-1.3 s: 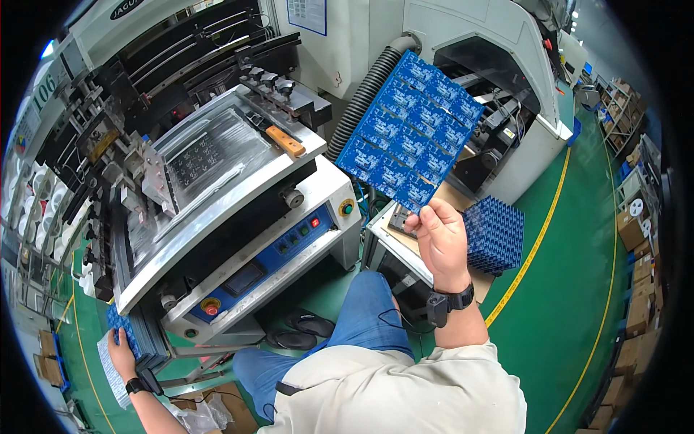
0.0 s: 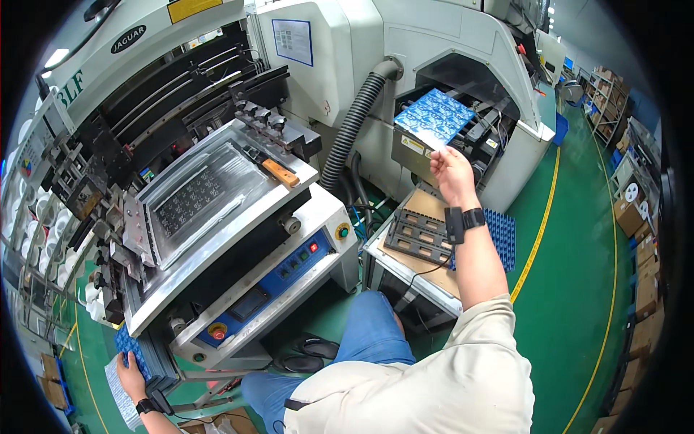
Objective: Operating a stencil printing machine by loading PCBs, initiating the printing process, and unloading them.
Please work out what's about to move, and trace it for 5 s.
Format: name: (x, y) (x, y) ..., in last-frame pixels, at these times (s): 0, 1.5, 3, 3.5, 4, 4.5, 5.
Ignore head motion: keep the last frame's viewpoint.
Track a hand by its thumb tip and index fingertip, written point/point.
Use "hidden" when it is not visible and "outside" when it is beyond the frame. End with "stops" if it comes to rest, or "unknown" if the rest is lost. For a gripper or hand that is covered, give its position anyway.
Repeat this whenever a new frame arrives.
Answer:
blue circuit board panel: (434, 117) (450, 128) stops
blue circuit board panel: hidden hidden hidden (199, 233) (199, 233) (203, 226) (254, 209)
left hand: (128, 354)/(120, 354) (136, 354)/(128, 355) (153, 354)/(144, 356) stops
right hand: (442, 148)/(438, 149) (354, 294)/(352, 296) (355, 288)/(354, 291) (319, 311)/(309, 301) (251, 198)/(252, 191) (246, 186)/(254, 184) (262, 158)/(257, 161)

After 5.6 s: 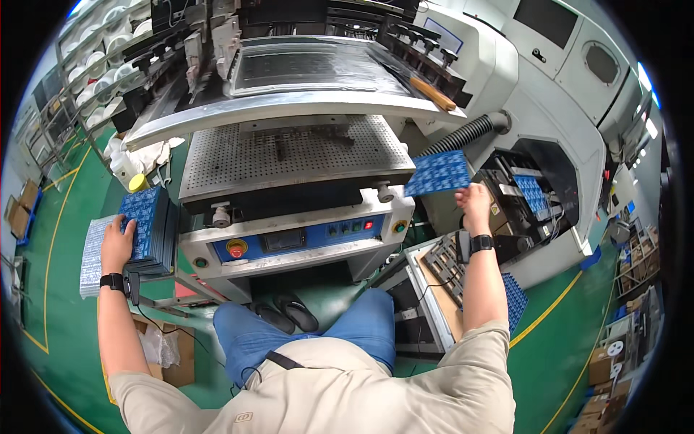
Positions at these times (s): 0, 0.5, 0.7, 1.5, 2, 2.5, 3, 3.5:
blue circuit board panel: (437, 173) (391, 198) (414, 192) stops
blue circuit board panel: (138, 220) (123, 223) (126, 212) (158, 159) (232, 140) (296, 130) stops
left hand: (130, 223)/(120, 216) (97, 236)/(86, 227) (102, 233)/(93, 223) (137, 169)/(139, 158) (260, 116)/(259, 117) (252, 141)/(248, 132) (254, 142)/(253, 137) (256, 141)/(256, 136)
right hand: (471, 182)/(466, 184) (428, 196)/(427, 193) (438, 183)/(440, 177) (338, 137)/(339, 120) (340, 136)/(345, 123) (338, 142)/(336, 130) stops

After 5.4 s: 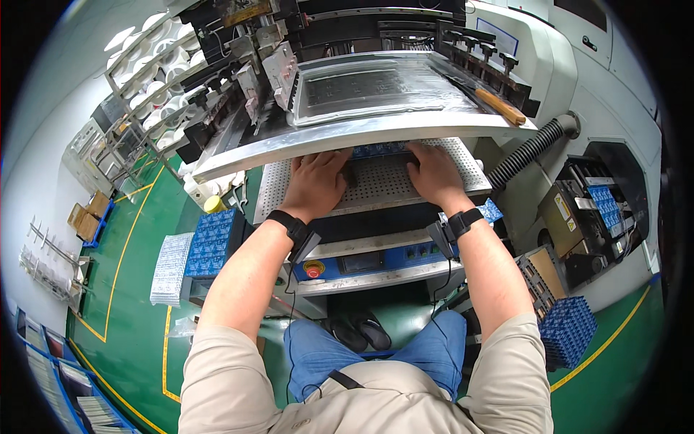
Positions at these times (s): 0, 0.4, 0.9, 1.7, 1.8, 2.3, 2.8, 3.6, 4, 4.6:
blue circuit board panel: (488, 213) (488, 213) (488, 213) (488, 213) (488, 213) (488, 213) (488, 213) (473, 210) (479, 212) (581, 217)
blue circuit board panel: (376, 150) (370, 152) (363, 140) (363, 140) (363, 140) (363, 140) (363, 140) hidden hidden hidden
left hand: (339, 174)/(347, 157) (330, 173)/(329, 160) (225, 226)/(211, 215) (231, 240)/(208, 224) (232, 241)/(209, 224) (213, 242)/(192, 222) (210, 242)/(191, 223) (209, 240)/(189, 223) (209, 241)/(189, 223) (201, 236)/(185, 221)
right hand: (413, 161)/(411, 149) (417, 160)/(414, 151) (420, 159)/(419, 153) (423, 149)/(422, 143) (429, 149)/(428, 144) (496, 189)/(500, 177) (466, 258)/(482, 246) (473, 229)/(469, 230) (479, 228)/(475, 230) (568, 269)/(564, 268)

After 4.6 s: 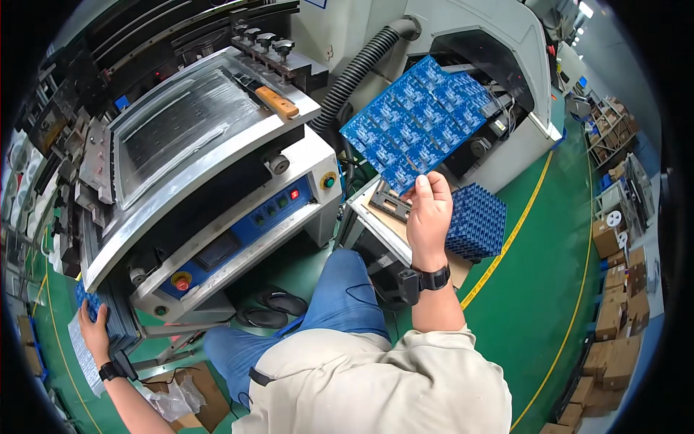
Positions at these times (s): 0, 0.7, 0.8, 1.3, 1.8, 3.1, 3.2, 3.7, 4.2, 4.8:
blue circuit board panel: (413, 125) (414, 115) (415, 115) (420, 124) (427, 204) (464, 218) (440, 217) (429, 258) stops
right hand: (421, 178)/(416, 178) (427, 186)/(429, 176) (428, 187)/(429, 177) (433, 189)/(432, 180) (448, 208)/(450, 211) (464, 208)/(470, 213) (455, 202)/(464, 207) (414, 324)/(414, 323) (416, 314)/(418, 313) (331, 260)/(337, 256)

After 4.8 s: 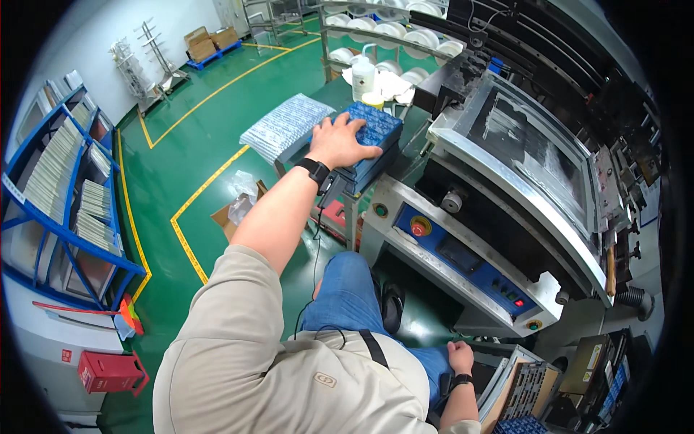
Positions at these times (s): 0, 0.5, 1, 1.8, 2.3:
blue circuit board panel: (367, 130) (367, 130) (360, 150) (371, 102) (366, 114)
left hand: (376, 153)/(361, 122) (376, 156)/(361, 125) (325, 160)/(313, 158) (364, 119)/(370, 134) (367, 129)/(372, 146)
right hand: (454, 344)/(457, 347) (449, 347)/(453, 344) (447, 345)/(448, 343) (473, 322)/(477, 309) (560, 228)/(561, 229)

